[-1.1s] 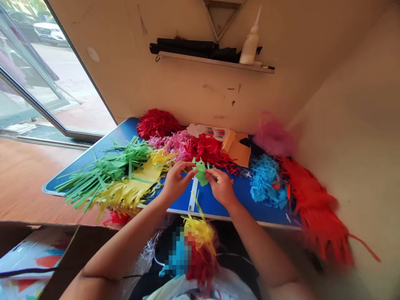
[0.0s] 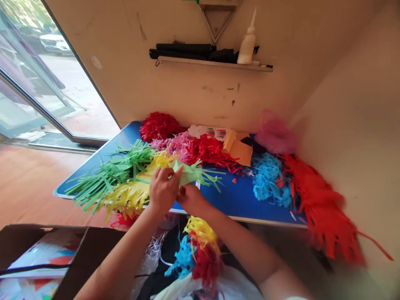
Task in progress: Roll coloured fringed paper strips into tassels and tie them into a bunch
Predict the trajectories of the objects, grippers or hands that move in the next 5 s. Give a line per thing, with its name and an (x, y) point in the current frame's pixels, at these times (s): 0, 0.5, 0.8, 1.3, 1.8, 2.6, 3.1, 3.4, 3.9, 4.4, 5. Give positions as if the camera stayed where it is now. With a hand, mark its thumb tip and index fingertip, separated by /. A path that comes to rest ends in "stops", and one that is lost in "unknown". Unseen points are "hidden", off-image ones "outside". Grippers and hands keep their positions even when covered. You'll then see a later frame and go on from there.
green fringed paper strip: (189, 174) (221, 183) (221, 189) (210, 187) (213, 190) (213, 191) (213, 190) (218, 189) (213, 185) stops
left hand: (176, 178)/(186, 167) (205, 192)/(215, 188) (214, 191)/(221, 187) (178, 197)/(186, 185) (205, 196)/(204, 198) (206, 188)/(200, 192) (205, 187)/(201, 186) (205, 190)/(210, 192) (206, 189)/(208, 190) (203, 184)/(201, 188) (203, 184)/(202, 186)
right hand: (179, 195)/(178, 195) (249, 184)/(247, 182) (231, 198)/(232, 187) (219, 199)/(214, 200) (223, 198)/(221, 199) (221, 188)/(225, 193) (221, 187)/(226, 191) (230, 187)/(227, 183) (220, 190)/(218, 190) (221, 184)/(224, 188) (221, 184)/(224, 185)

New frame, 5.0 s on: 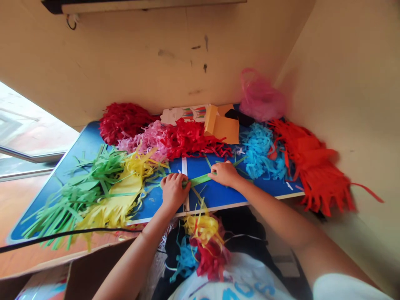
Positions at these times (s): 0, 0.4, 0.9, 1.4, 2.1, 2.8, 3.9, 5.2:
green fringed paper strip: (200, 179) (200, 177) (202, 172) (201, 179) (202, 178) (200, 175) (202, 179) (226, 261)
left hand: (189, 182)/(189, 183) (194, 183)/(196, 181) (189, 179)/(190, 181) (190, 185)/(192, 185) (191, 180)/(191, 180) (196, 179)/(197, 179) (191, 181)/(191, 182) (219, 235)/(224, 233)
right hand: (210, 174)/(213, 175) (207, 174)/(207, 176) (224, 164)/(216, 158) (212, 177)/(212, 179) (214, 174)/(214, 175) (209, 172)/(211, 175) (212, 176)/(212, 177) (225, 230)/(228, 233)

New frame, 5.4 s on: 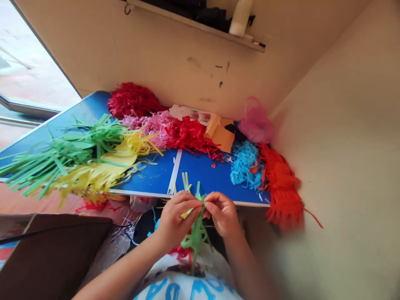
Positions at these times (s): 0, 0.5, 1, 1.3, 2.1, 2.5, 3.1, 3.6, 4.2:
green fringed paper strip: (197, 227) (193, 229) (189, 221) (186, 224) (189, 229) (188, 229) (193, 228) (169, 215) (179, 228)
white string: hidden hidden hidden hidden hidden hidden (202, 212) (209, 227) (232, 214)
left hand: (202, 208)/(206, 208) (201, 208)/(205, 209) (188, 189)/(187, 195) (188, 194)/(187, 196) (195, 205)/(197, 205) (201, 212)/(197, 208) (199, 211)/(201, 213) (165, 195)/(164, 194) (202, 207)/(199, 209)
right hand: (206, 203)/(205, 202) (208, 204)/(207, 204) (225, 163)/(223, 160) (223, 164)/(220, 163) (201, 204)/(199, 202) (200, 210)/(201, 208) (205, 210)/(205, 210) (217, 226)/(217, 225) (262, 220)/(259, 219)

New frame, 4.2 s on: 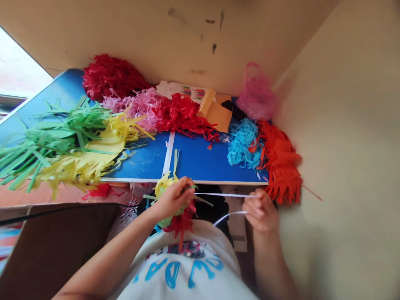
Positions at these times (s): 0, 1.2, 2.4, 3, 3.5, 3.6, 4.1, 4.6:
green fringed paper strip: (172, 213) (193, 217) hidden (186, 215) stops
orange fringed paper strip: hidden hidden (281, 150) (267, 118) (191, 152) (186, 151) (192, 155) (181, 159)
bunch of multicoloured tassels: (177, 218) (177, 218) hidden (170, 212) stops
white string: (228, 195) (205, 195) hidden (210, 201) stops
right hand: (257, 201)/(254, 200) (209, 198)/(205, 204) (277, 157)/(279, 153) (265, 103)/(262, 106) (193, 172)/(186, 171) (190, 175)/(184, 173) (203, 163)/(195, 160) (195, 169)/(187, 167)

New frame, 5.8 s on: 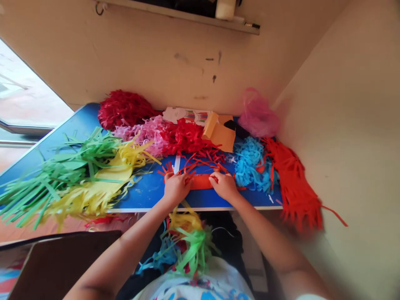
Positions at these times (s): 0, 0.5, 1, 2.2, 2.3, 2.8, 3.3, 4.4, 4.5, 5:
left hand: (192, 178)/(190, 180) (193, 175)/(190, 177) (197, 179)/(199, 182) (191, 174)/(188, 179) (191, 177)/(189, 178) (186, 187)/(191, 188) (191, 180)/(187, 185) (193, 182)/(194, 186) (189, 184)/(192, 187) (190, 182)/(187, 186)

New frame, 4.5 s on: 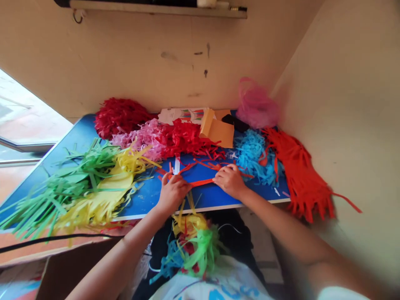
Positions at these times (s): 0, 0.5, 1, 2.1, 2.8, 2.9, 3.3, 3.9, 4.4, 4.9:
orange fringed paper strip: (201, 182) (201, 182) (203, 181) (200, 181) (206, 197) (210, 213) (212, 247) (195, 248) (192, 238) (194, 237)
pile of red fringed paper: (184, 139) (184, 139) (184, 139) (184, 139) (184, 139) (184, 139) (184, 139) (184, 139) (189, 152) (192, 155)
left hand: (190, 185)/(193, 188) (191, 183)/(188, 187) (192, 184)/(198, 184) (192, 181)/(189, 184) (197, 191)/(204, 193) (198, 205)/(208, 207) (203, 222)/(207, 221) (176, 205)/(178, 207) (190, 206)/(193, 203) (195, 204)/(198, 203)
right hand: (212, 178)/(212, 181) (215, 177)/(217, 180) (213, 177)/(213, 178) (211, 176)/(214, 178) (211, 195)/(211, 194) (214, 204)/(209, 204) (210, 222)/(212, 225) (219, 162)/(215, 163) (217, 182)/(213, 182) (231, 190)/(228, 186)

